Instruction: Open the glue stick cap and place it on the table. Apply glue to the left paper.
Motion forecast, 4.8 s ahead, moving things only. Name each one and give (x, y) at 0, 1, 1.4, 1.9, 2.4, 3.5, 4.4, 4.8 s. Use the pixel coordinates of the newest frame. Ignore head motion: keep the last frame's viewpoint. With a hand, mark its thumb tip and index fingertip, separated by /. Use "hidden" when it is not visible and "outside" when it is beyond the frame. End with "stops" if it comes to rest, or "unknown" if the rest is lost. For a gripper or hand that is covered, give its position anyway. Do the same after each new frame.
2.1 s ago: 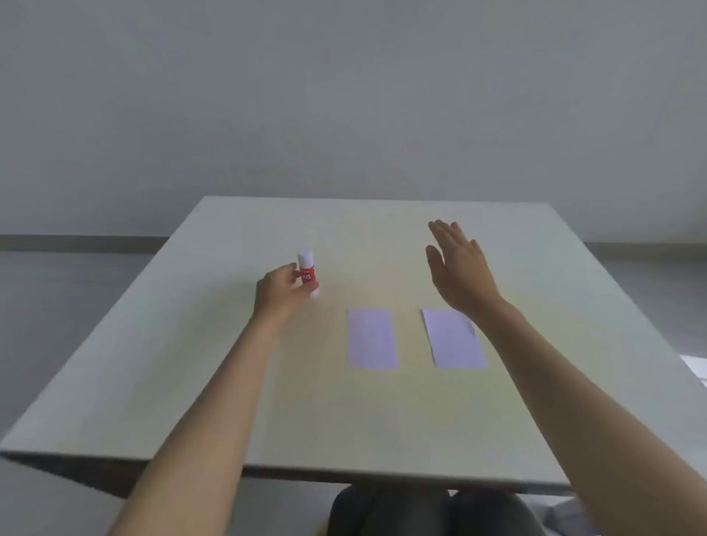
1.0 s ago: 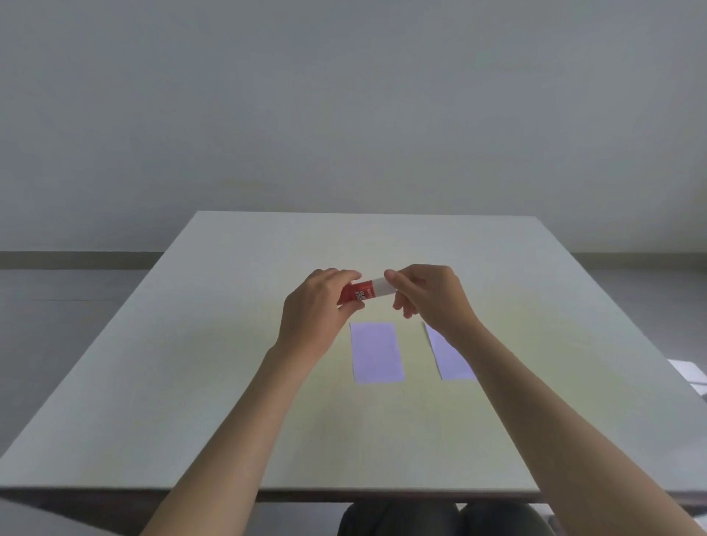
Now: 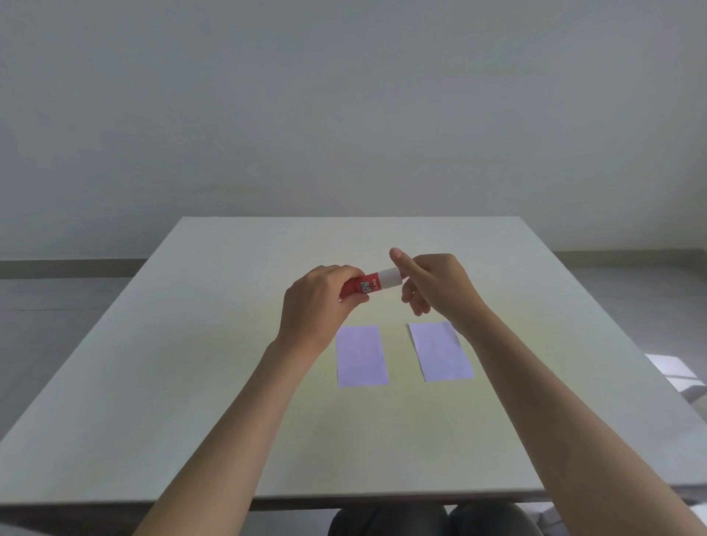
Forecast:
red and white glue stick: (363, 284) (354, 276) (346, 278) (364, 266) (377, 304) (395, 317) (351, 347) (377, 358)
white glue stick cap: (390, 277) (465, 280) (472, 291) stops
left hand: (366, 292)/(361, 277) (357, 285)/(351, 278) (351, 285)/(345, 276) (370, 266)/(364, 263) (342, 364)/(339, 317) (347, 371)/(342, 322) stops
right hand: (390, 251)/(396, 286) (470, 279)/(458, 272) (477, 291)/(469, 283) (384, 271)/(367, 272) (382, 295)/(382, 304) (401, 308)/(400, 318) (356, 343)/(356, 352) (382, 351)/(387, 359)

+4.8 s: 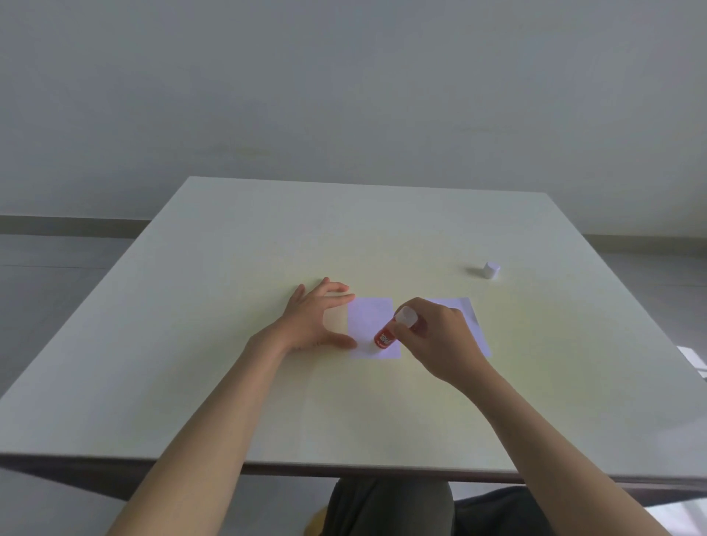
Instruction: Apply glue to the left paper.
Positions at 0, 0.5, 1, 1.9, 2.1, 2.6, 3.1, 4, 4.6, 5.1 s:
red and white glue stick: (391, 332) (380, 303) (397, 303) (398, 303) (400, 308) (401, 306) (413, 323) (395, 314) (420, 307) (405, 290)
left hand: (358, 342)/(353, 292) (357, 342)/(353, 292) (357, 342)/(353, 292) (358, 342)/(353, 292) (358, 342)/(353, 293) (357, 340)/(362, 297) (355, 341)/(360, 302) (357, 344)/(361, 301) (354, 346)/(360, 299) (356, 310)/(357, 276)
right hand: (397, 324)/(401, 332) (386, 297)/(384, 312) (401, 291)/(406, 302) (400, 302)/(399, 310) (401, 305)/(400, 313) (403, 303)/(401, 311) (417, 319)/(419, 320) (398, 310)/(401, 314) (424, 302)/(424, 304) (420, 293)/(417, 302)

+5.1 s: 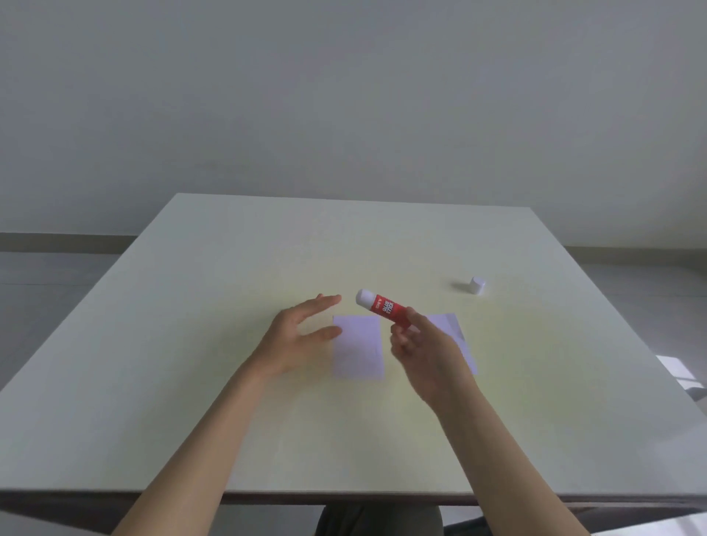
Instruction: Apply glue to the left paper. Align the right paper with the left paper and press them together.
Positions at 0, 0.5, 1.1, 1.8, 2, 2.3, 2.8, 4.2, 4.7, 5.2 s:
red and white glue stick: (388, 308) (346, 299) (293, 277) (296, 282) stops
pale purple paper sheet: (455, 337) (455, 337) (455, 337) (446, 339) (444, 340) (436, 325) (381, 335) (355, 344) stops
left hand: (341, 328)/(343, 293) (346, 297)/(351, 299) (295, 276)/(298, 289) (299, 286)/(302, 285) (296, 285)/(278, 263) (289, 276)/(293, 284) (353, 325)/(353, 327) (329, 338)/(328, 342) (329, 341)/(328, 345) (333, 334)/(330, 340)
right hand: (404, 311)/(402, 320) (376, 313)/(368, 320) (448, 315)/(459, 303) (450, 320)/(454, 312) (460, 318)/(457, 316) (460, 298)/(457, 299) (406, 297)/(405, 300) (381, 341)/(386, 349) stops

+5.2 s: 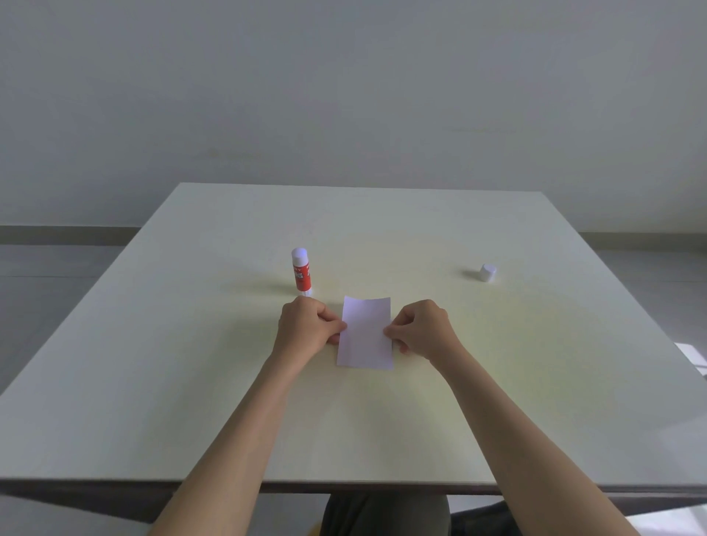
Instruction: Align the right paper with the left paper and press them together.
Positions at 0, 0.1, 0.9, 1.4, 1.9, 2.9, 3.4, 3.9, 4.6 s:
left hand: (340, 324)/(337, 330) (340, 325)/(338, 331) (339, 327)/(342, 317) (348, 356)/(353, 317) (348, 356)/(351, 317) (348, 353)/(354, 312) (349, 351)/(353, 312) (349, 353)/(353, 312) (349, 354)/(351, 301)
right hand: (394, 332)/(399, 339) (395, 333)/(398, 338) (395, 334)/(401, 335) (396, 330)/(391, 314) (399, 331)/(379, 318) (414, 350)/(396, 348) (388, 349)/(361, 345) (392, 366)/(365, 362) (381, 343)/(361, 345)

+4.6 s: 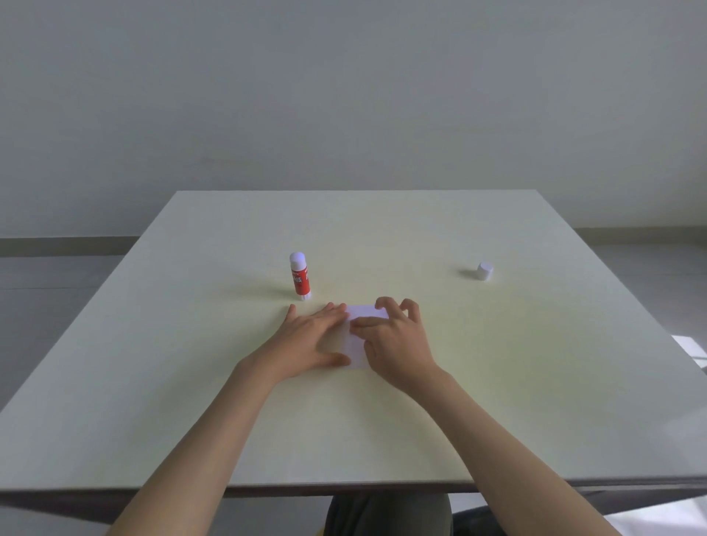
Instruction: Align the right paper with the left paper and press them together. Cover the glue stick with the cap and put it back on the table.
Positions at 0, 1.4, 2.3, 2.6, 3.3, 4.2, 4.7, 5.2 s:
red and white glue stick: (300, 276) (300, 276) (300, 276) (300, 276) (299, 277) (333, 255) (347, 265) (349, 265)
white glue stick cap: (484, 271) (484, 271) (484, 271) (484, 271) (484, 271) (431, 241) (386, 249) (376, 256)
left hand: (349, 356)/(349, 304) (349, 356)/(347, 307) (340, 339)/(339, 315) (291, 293)/(294, 291) (306, 287)/(307, 280) (331, 269)/(334, 256) (346, 278)/(355, 260) (343, 271)/(353, 261)
right hand: (380, 344)/(361, 347) (418, 370)/(397, 370) (422, 359)/(396, 347) (462, 315)/(445, 297) (495, 305)/(490, 290) (435, 249)/(431, 230) (391, 261)/(387, 239) (378, 248)/(385, 261)

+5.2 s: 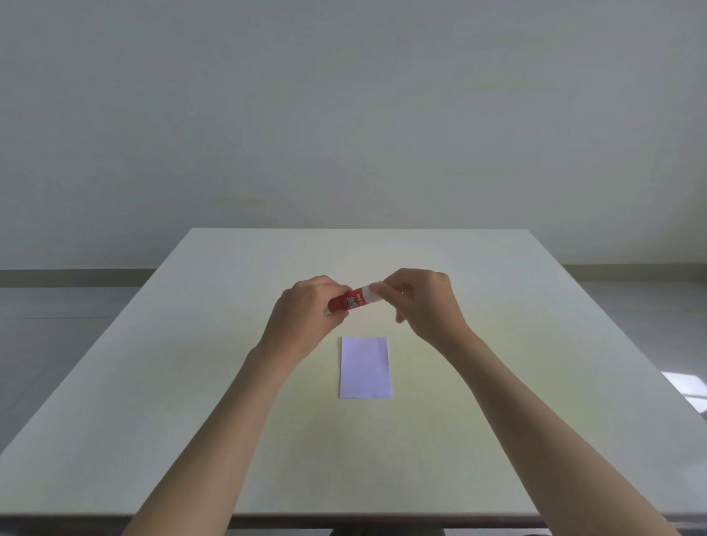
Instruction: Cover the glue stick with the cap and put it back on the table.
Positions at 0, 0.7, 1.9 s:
red and white glue stick: (349, 300) (342, 301) (302, 306)
white glue stick cap: (373, 292) (366, 289) (301, 290)
left hand: (344, 305)/(353, 296) (338, 311)/(344, 298) (306, 316)/(302, 314)
right hand: (375, 284)/(382, 296) (361, 280)/(372, 288) (396, 306)/(395, 315)

